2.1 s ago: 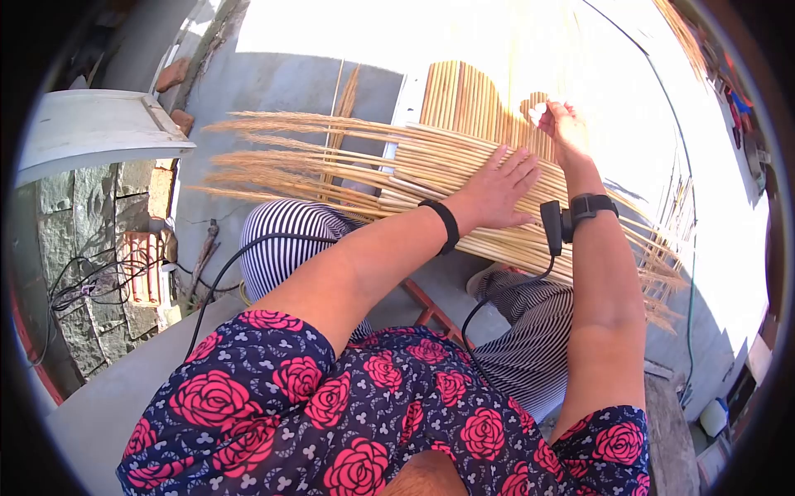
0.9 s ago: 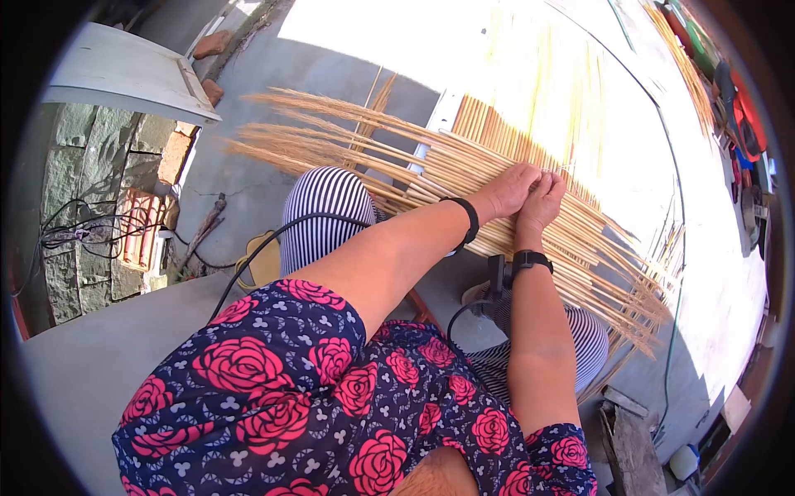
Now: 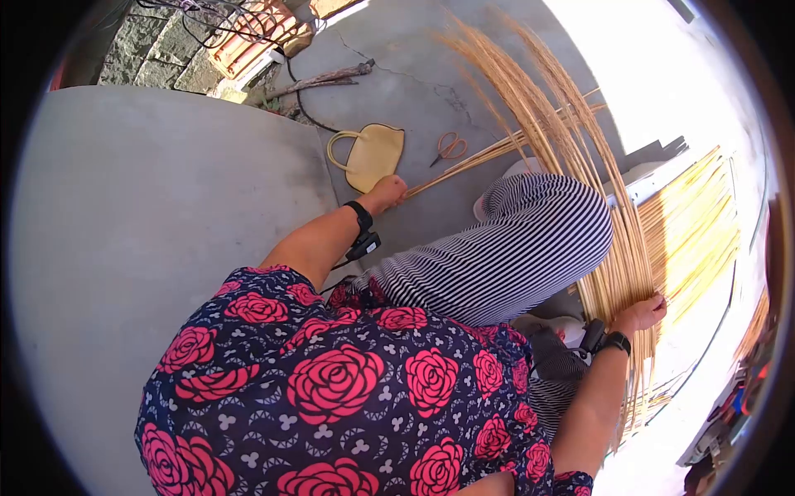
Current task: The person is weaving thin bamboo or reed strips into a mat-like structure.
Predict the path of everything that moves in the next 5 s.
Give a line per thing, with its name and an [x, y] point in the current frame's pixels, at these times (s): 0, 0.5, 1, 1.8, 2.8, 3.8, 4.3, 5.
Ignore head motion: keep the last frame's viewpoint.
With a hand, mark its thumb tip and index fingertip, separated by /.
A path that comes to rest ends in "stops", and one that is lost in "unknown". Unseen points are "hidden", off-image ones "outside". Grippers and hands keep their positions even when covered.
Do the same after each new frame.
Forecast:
pair of long reed stalks with feathery tips: [487, 154] [488, 142] [491, 133] [378, 127] [249, 46] hidden [680, 121] [678, 155]
left hand: [406, 186]/[407, 189] [418, 184]/[418, 178] [412, 167]/[411, 170] [365, 181]/[363, 184] [383, 89]/[377, 86] [668, 115]/[667, 101] [712, 250]/[713, 237] [716, 254]/[714, 241]
right hand: [661, 295]/[660, 295] [669, 294]/[666, 294] [672, 293]/[669, 294] [660, 280]/[657, 276] [665, 282]/[662, 279] [659, 269]/[656, 266] [665, 274]/[663, 270] [682, 290]/[679, 297]

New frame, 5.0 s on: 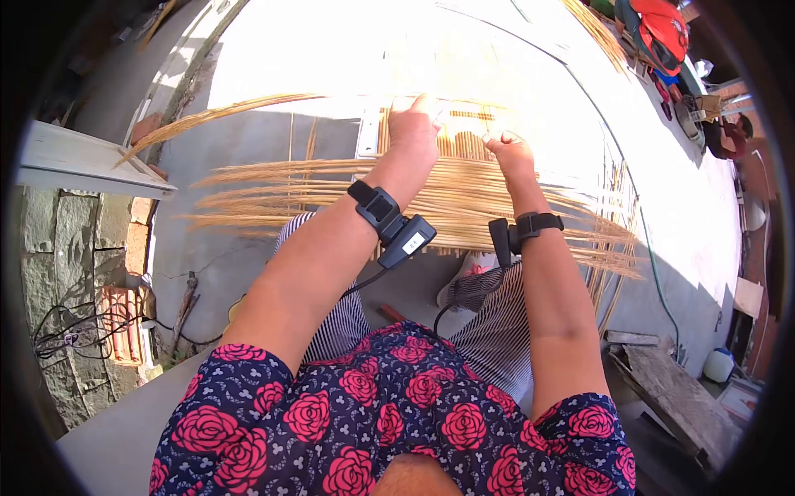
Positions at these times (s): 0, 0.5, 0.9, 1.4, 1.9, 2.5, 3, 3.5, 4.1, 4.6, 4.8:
pair of long reed stalks with feathery tips: [354, 95] [346, 100] [352, 101] [329, 98] [339, 98] [342, 89] [341, 86] [352, 68] [351, 69] [333, 71] [326, 70]
left hand: [433, 95]/[425, 92] [433, 93]/[432, 91] [442, 101]/[443, 97] [447, 101]/[445, 101] [446, 98]/[450, 101] [424, 87]/[427, 84] [406, 77]/[412, 77] [378, 59]/[404, 61] [372, 61]/[381, 64] [333, 55]/[343, 61] [317, 50]/[328, 59]
right hand: [482, 139]/[488, 146] [509, 120]/[503, 117] [525, 117]/[517, 113] [526, 120]/[518, 115] [528, 118]/[524, 116] [530, 114]/[525, 110] [534, 116]/[532, 115] [554, 121]/[548, 114] [561, 120]/[554, 108] [557, 123]/[550, 116] [557, 124]/[551, 119]

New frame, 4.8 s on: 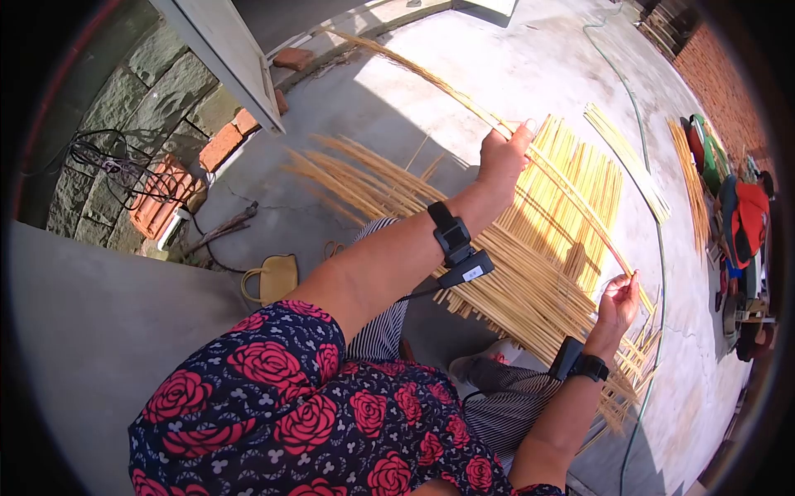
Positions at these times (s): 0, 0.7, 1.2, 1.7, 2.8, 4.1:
pair of long reed stalks with feathery tips: [512, 136] [508, 132] [532, 152] [553, 178] [549, 160] [529, 155]
left hand: [529, 124]/[528, 135] [503, 109]/[512, 114] [506, 106]/[530, 126] [553, 159]/[557, 163] [561, 159]/[567, 161] [546, 164]/[543, 167]

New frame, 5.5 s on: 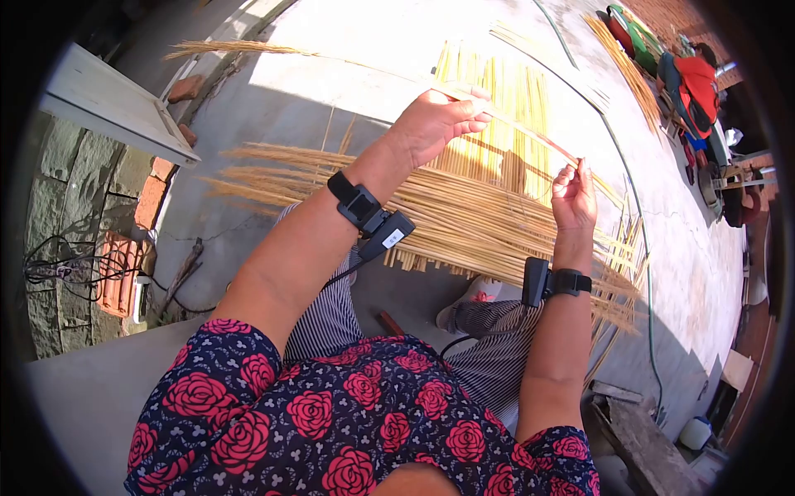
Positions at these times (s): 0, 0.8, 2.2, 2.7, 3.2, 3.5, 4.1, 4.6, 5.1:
pair of long reed stalks with feathery tips: [429, 87] [434, 87] [444, 90] [416, 82] [408, 76] [427, 92] [434, 99] stops
left hand: [478, 102]/[485, 99] [438, 79]/[442, 88] [427, 74]/[434, 79] [406, 73]/[409, 77] [397, 66]/[400, 68] [422, 81]/[427, 83] [425, 88]/[429, 92] [424, 90]/[427, 92] [452, 95]/[457, 100]
right hand: [584, 164]/[577, 161] [586, 168]/[583, 162] [606, 176]/[600, 172] [602, 178]/[597, 174] [606, 183]/[599, 178] [604, 182]/[598, 178] [593, 174]/[588, 170] stops

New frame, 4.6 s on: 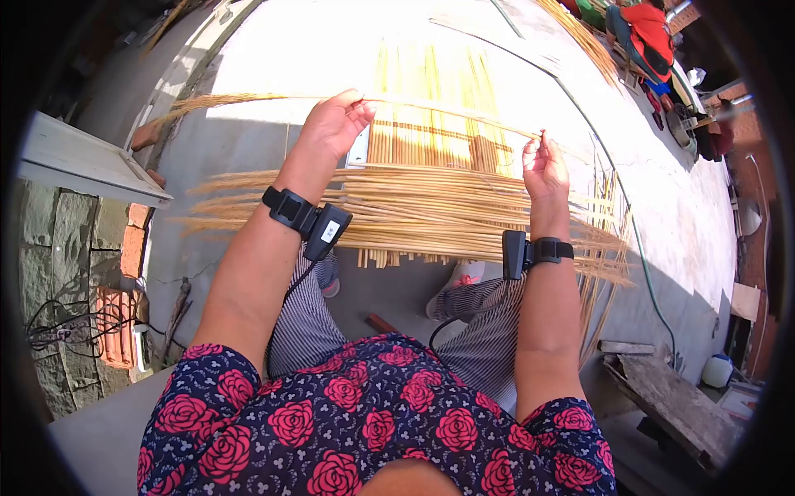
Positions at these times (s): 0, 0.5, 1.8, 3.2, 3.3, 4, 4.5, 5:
pair of long reed stalks with feathery tips: [370, 99] [369, 96] [362, 141] [337, 137] [328, 139] [320, 144] [328, 145] [321, 146]
left hand: [357, 90]/[361, 91] [382, 88]/[389, 92] [421, 140]/[422, 128] [400, 126]/[392, 122] [397, 123]/[388, 121] [395, 122]/[384, 124] [404, 128]/[394, 127] [401, 127]/[391, 128]
right hand: [547, 135]/[543, 134] [542, 133]/[538, 133] [535, 132]/[525, 129] [497, 157]/[484, 153] [537, 144]/[525, 137] [578, 138]/[580, 135] [639, 206]/[638, 207] [688, 177]/[691, 168]

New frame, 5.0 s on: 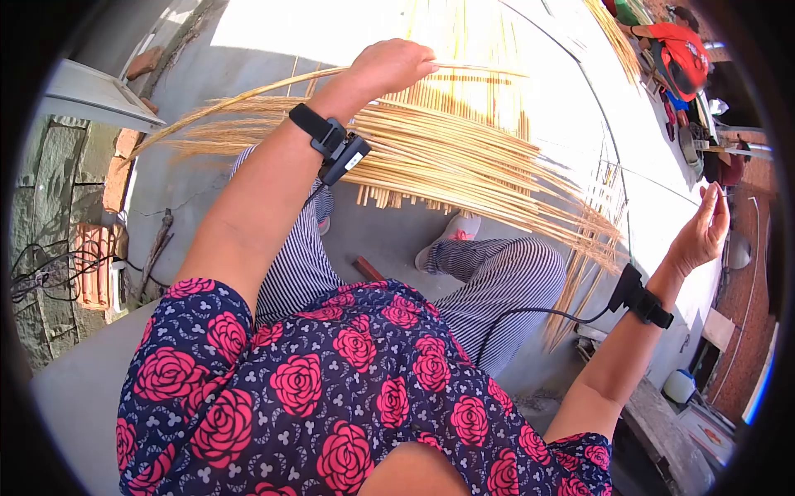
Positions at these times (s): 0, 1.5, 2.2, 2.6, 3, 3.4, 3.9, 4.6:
pair of long reed stalks with feathery tips: [342, 71] [325, 65] [326, 73] [343, 87] [345, 79] [328, 110] [348, 132] [350, 130]
left hand: [435, 65]/[421, 65] [418, 62]/[407, 60] [418, 74]/[409, 68] [426, 92]/[419, 87] [426, 81]/[419, 76] [410, 106]/[405, 102] [411, 124]/[412, 115] [410, 126]/[414, 116]
right hand: [709, 191]/[713, 185] [455, 135]/[459, 135] [452, 132]/[456, 129] [449, 131]/[452, 129] [446, 131]/[450, 129] [447, 130]/[452, 129] [445, 130]/[451, 128] [408, 198]/[425, 168]

